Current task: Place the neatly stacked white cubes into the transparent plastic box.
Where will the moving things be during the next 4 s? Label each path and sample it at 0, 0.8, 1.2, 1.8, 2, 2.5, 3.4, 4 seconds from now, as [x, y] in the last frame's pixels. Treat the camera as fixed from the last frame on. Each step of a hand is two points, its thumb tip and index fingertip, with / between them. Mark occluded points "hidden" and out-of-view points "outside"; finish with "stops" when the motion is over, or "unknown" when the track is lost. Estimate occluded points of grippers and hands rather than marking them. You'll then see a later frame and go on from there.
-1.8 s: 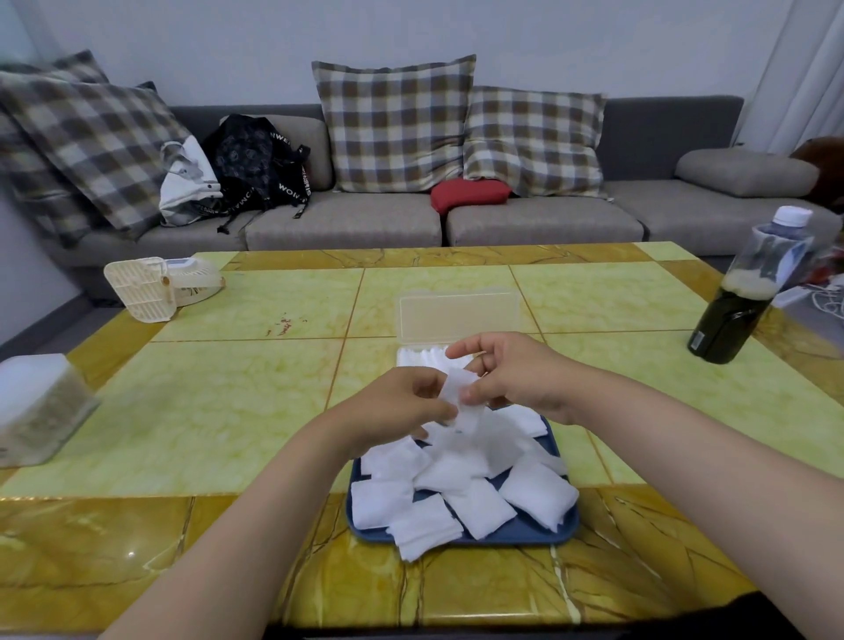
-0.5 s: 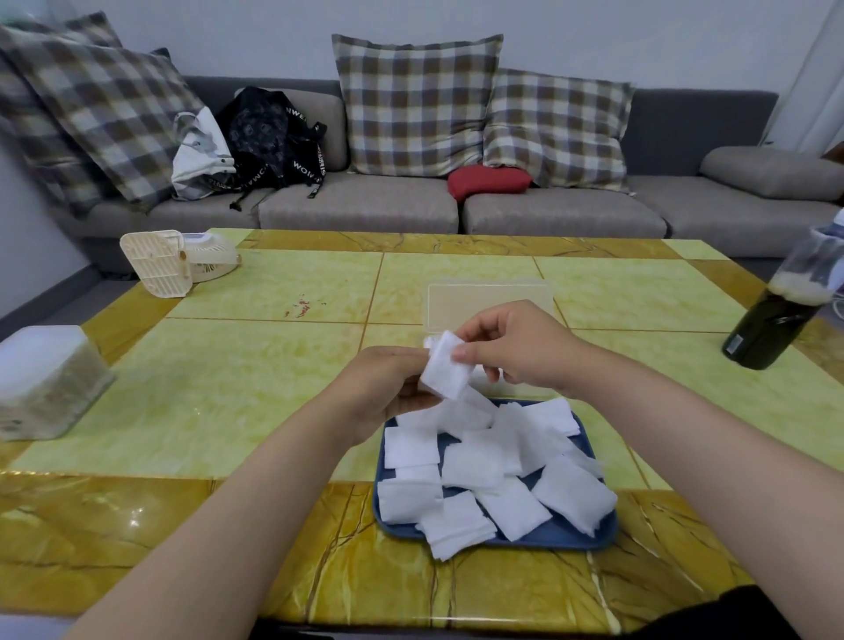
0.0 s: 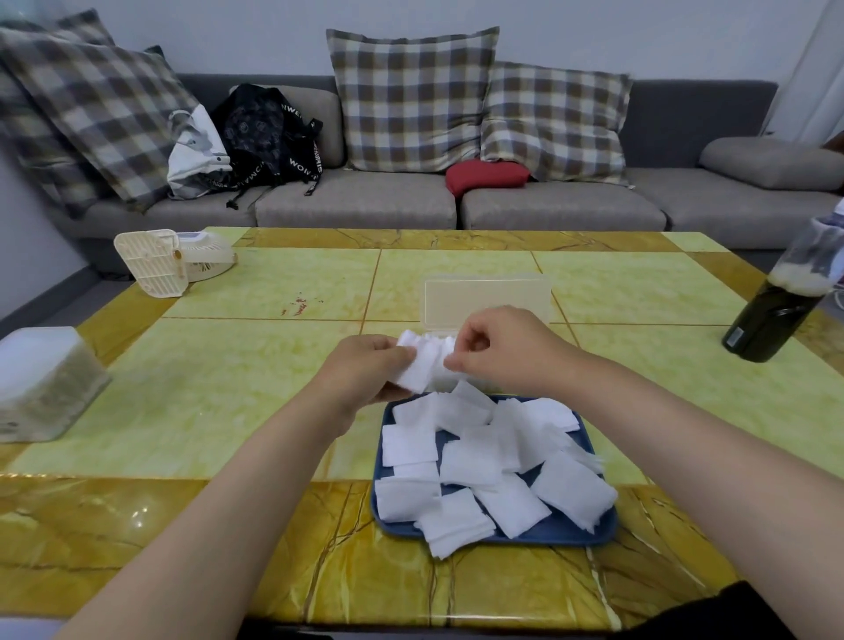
white cotton pad stack: [418, 363] [416, 362] [444, 360] [440, 363] [423, 363] [440, 363] [466, 329] [533, 339]
white cotton pad: [471, 462] [472, 395] [466, 359] hidden hidden hidden hidden hidden
white cotton pad: [496, 442] [496, 442] [496, 442] [496, 442] [490, 452] [489, 361] hidden hidden
left hand: [412, 353]/[415, 363] [410, 353]/[416, 355] [439, 348]/[453, 355] [436, 378]/[440, 365] [415, 376]/[423, 361] [431, 351]/[438, 358] [459, 333]/[468, 329] [502, 340]/[502, 332]
right hand: [442, 361]/[457, 360] [460, 396]/[460, 385] [457, 345]/[462, 341] [451, 353]/[479, 364] [480, 457]/[476, 430] [476, 359]/[481, 354] [471, 328]/[468, 331] [543, 344]/[570, 331]

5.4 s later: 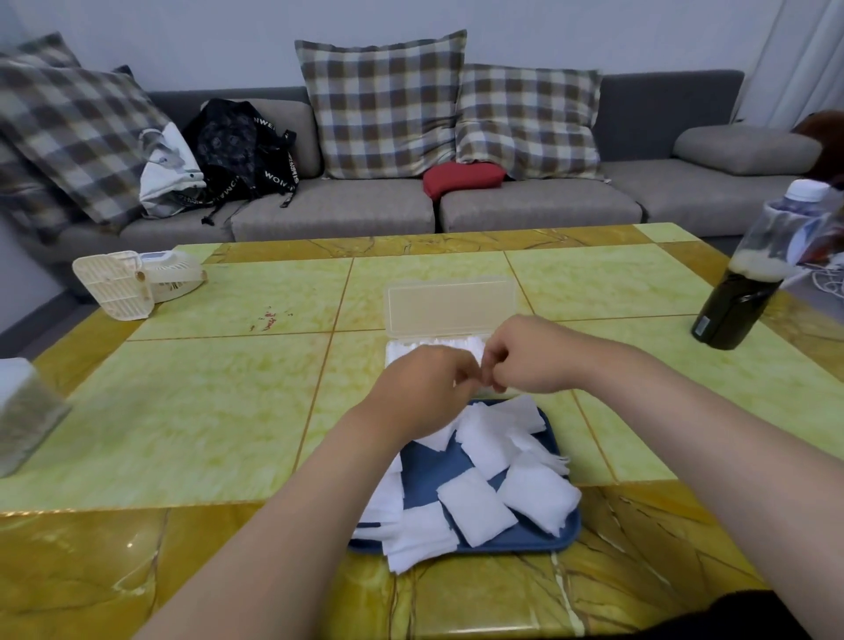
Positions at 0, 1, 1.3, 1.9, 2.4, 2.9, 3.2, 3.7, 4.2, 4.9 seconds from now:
white cotton pad stack: hidden [443, 368] [435, 369] [408, 367] [431, 392] [431, 372] [443, 364] [415, 369] [411, 366] [435, 369]
white cotton pad: [488, 442] [488, 442] [479, 432] [474, 425] [477, 424] [450, 361] hidden hidden hidden hidden
white cotton pad: hidden hidden hidden hidden hidden [477, 440] [477, 440] [477, 442] [463, 367] hidden
left hand: [472, 376]/[480, 380] [425, 369]/[429, 376] [419, 373]/[428, 374] [390, 369]/[400, 374] [418, 394]/[427, 396] [418, 372]/[429, 374] [425, 362]/[444, 366] [411, 377]/[407, 385] [403, 366]/[410, 374] [432, 354]/[432, 375]
right hand: [501, 371]/[485, 387] [490, 381]/[486, 401] [492, 434]/[487, 409] [474, 411]/[474, 406] [475, 413]/[488, 406] [464, 367]/[465, 368] [449, 362]/[463, 367] [475, 419]/[504, 427] [470, 366]/[471, 364] [435, 365]/[466, 371]

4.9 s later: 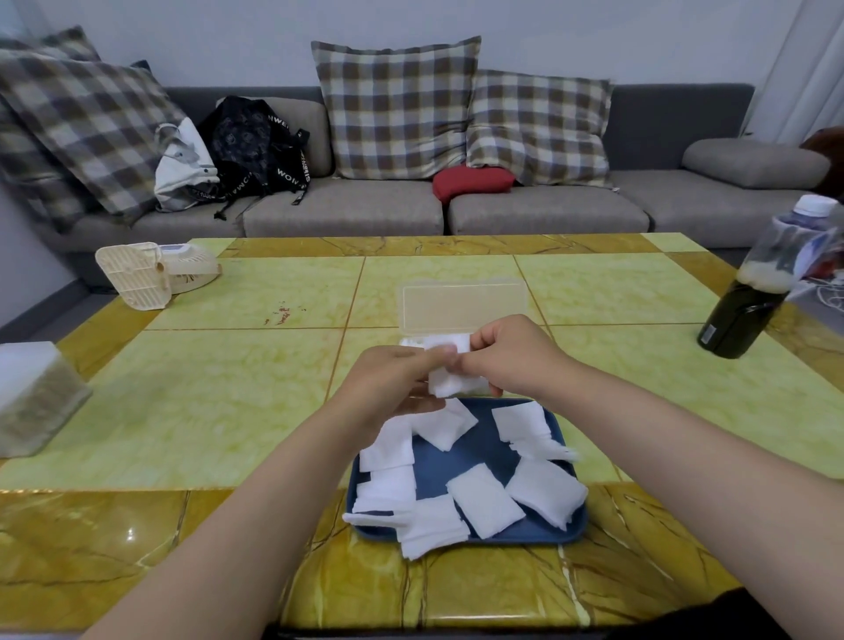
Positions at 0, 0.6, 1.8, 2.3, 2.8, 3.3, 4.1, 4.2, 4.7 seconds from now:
white cotton pad stack: [450, 366] [395, 350] [444, 345] [495, 307] [512, 341] hidden hidden hidden hidden
left hand: [448, 351]/[446, 372] [386, 354]/[395, 357] [444, 338]/[449, 349] [464, 316]/[470, 324] [487, 349]/[484, 338] [484, 341]/[488, 330] [503, 390]/[498, 397] [501, 411]/[499, 411] [506, 428]/[504, 418]
right hand: [450, 362]/[480, 369] [447, 440]/[443, 421] [440, 340]/[459, 341] [501, 315]/[502, 314] [534, 337]/[540, 334] [516, 353]/[519, 357] [525, 391]/[505, 395] [526, 408]/[504, 401] [536, 427]/[527, 421]

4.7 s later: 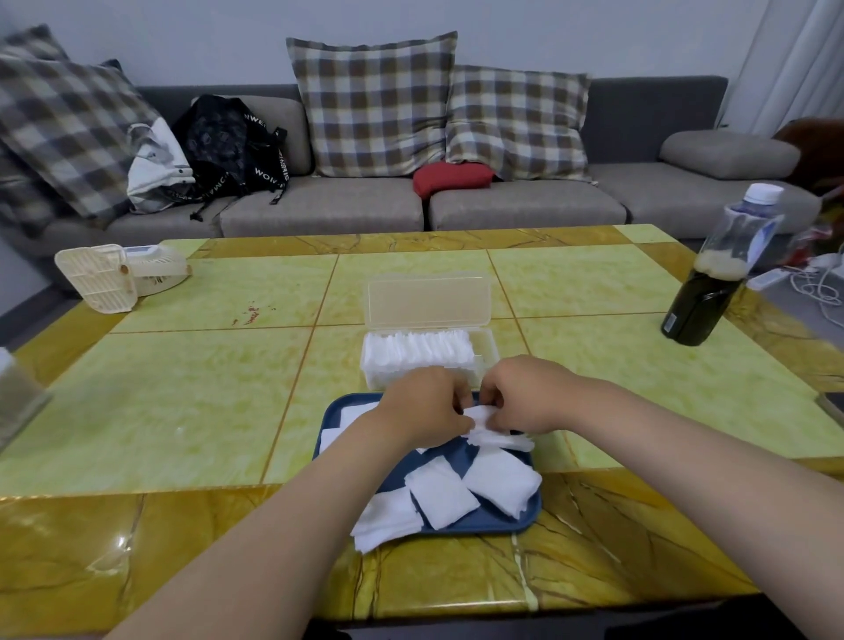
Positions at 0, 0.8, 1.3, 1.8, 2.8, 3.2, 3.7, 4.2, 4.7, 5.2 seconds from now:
white cotton pad stack: [483, 421] [440, 373] [401, 354] [410, 360] [366, 353] [357, 349] [391, 351] [403, 338] [489, 298] [475, 321]
white cotton pad: [502, 441] [488, 439] [437, 355] [416, 341] hidden hidden hidden hidden hidden hidden
white cotton pad: [421, 427] [421, 427] [421, 427] [421, 427] [416, 432] [406, 342] hidden hidden hidden hidden
left hand: [466, 421]/[465, 411] [431, 360]/[438, 365] [396, 343]/[388, 318] [394, 344]/[405, 346] [362, 352]/[362, 343] [353, 341]/[354, 339] [374, 339]/[392, 340] [393, 336]/[404, 329] [428, 306]/[433, 301] [461, 342]/[459, 346]
right hand: [496, 418]/[488, 413] [492, 461]/[489, 437] [447, 363]/[448, 368] [423, 349]/[423, 350] [417, 442]/[437, 426] [412, 348]/[412, 349] [389, 353]/[394, 352] [401, 337]/[402, 332] [495, 293]/[491, 295] [488, 322]/[488, 330]

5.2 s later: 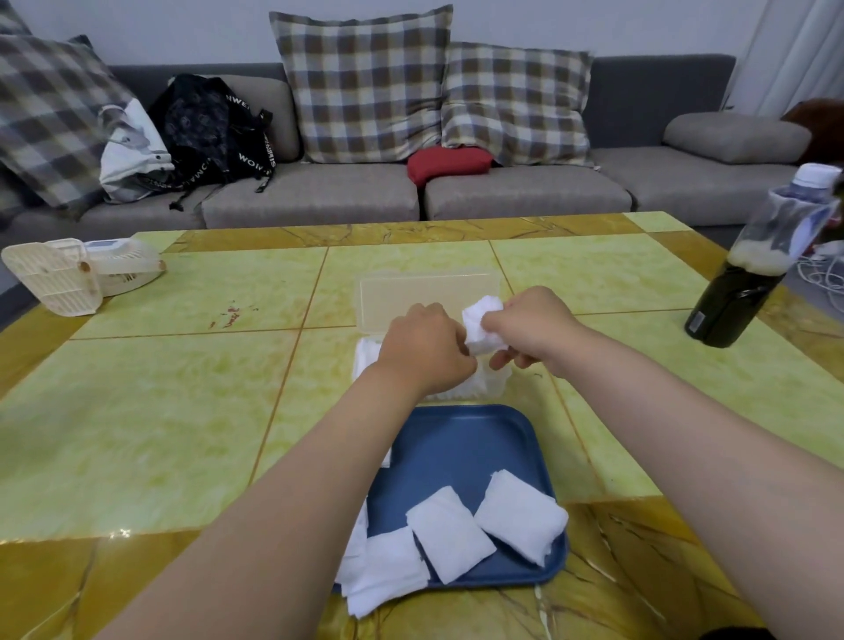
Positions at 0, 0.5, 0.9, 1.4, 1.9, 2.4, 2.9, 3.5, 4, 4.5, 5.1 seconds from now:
white cotton pad stack: [483, 325] [474, 342] [466, 355] hidden hidden hidden hidden hidden hidden hidden hidden
thick white cotton pad stack: [521, 516] [521, 516] [521, 516] [521, 516] [522, 523] [461, 413] [422, 391] [415, 375] [418, 375] [406, 365] [428, 348]
white cotton pad: [450, 533] [450, 533] [450, 533] [450, 533] [448, 536] [422, 491] stops
left hand: [467, 349]/[465, 352] [452, 354]/[455, 352] [447, 337]/[451, 325] [458, 353]/[464, 345] [458, 518]/[457, 478] [417, 404]/[437, 395] [403, 364]/[420, 374] [408, 360]/[393, 332] [409, 369]/[419, 369] [401, 357]/[406, 358] [343, 354]/[356, 359]
right hand: [498, 326]/[498, 335] [488, 348]/[485, 342] [492, 349]/[494, 361] [499, 336]/[503, 356] [504, 530]/[509, 484] [459, 403]/[459, 391] [389, 371]/[421, 357] [423, 374]/[414, 378] [421, 365]/[442, 329] [391, 359]/[410, 346] [440, 354]/[429, 345]

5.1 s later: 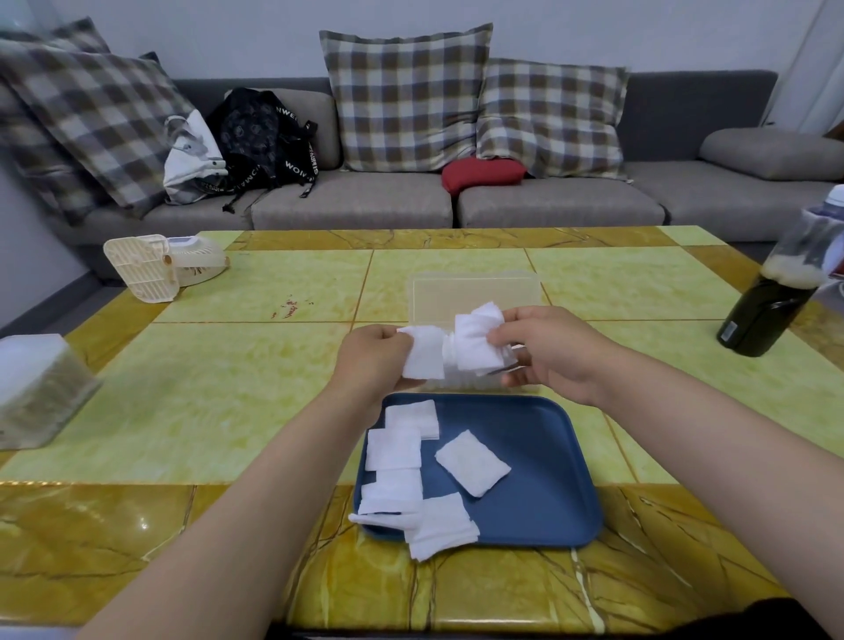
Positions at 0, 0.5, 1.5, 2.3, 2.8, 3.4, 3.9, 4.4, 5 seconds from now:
thick white cotton pad stack: [480, 339] [468, 345] [455, 348] [468, 355] [438, 364] [439, 368] [461, 360] [464, 351] [473, 345]
white cotton pad: hidden hidden [500, 439] [500, 439] [500, 439] [495, 406] [493, 367] [485, 350] hidden
left hand: [403, 341]/[415, 346] [432, 345]/[425, 344] [443, 351]/[450, 347] [452, 340]/[469, 344] [432, 366]/[436, 354] [431, 353]/[435, 356] [475, 358]/[471, 356] [453, 343]/[457, 343] [450, 334]/[467, 340]
right hand: [490, 345]/[479, 337] [477, 349]/[473, 344] [509, 349]/[491, 354] [468, 344]/[482, 350] [493, 394]/[498, 400] [494, 398]/[499, 393] [482, 350]/[483, 332] [479, 352]/[477, 347] [477, 345]/[479, 339]

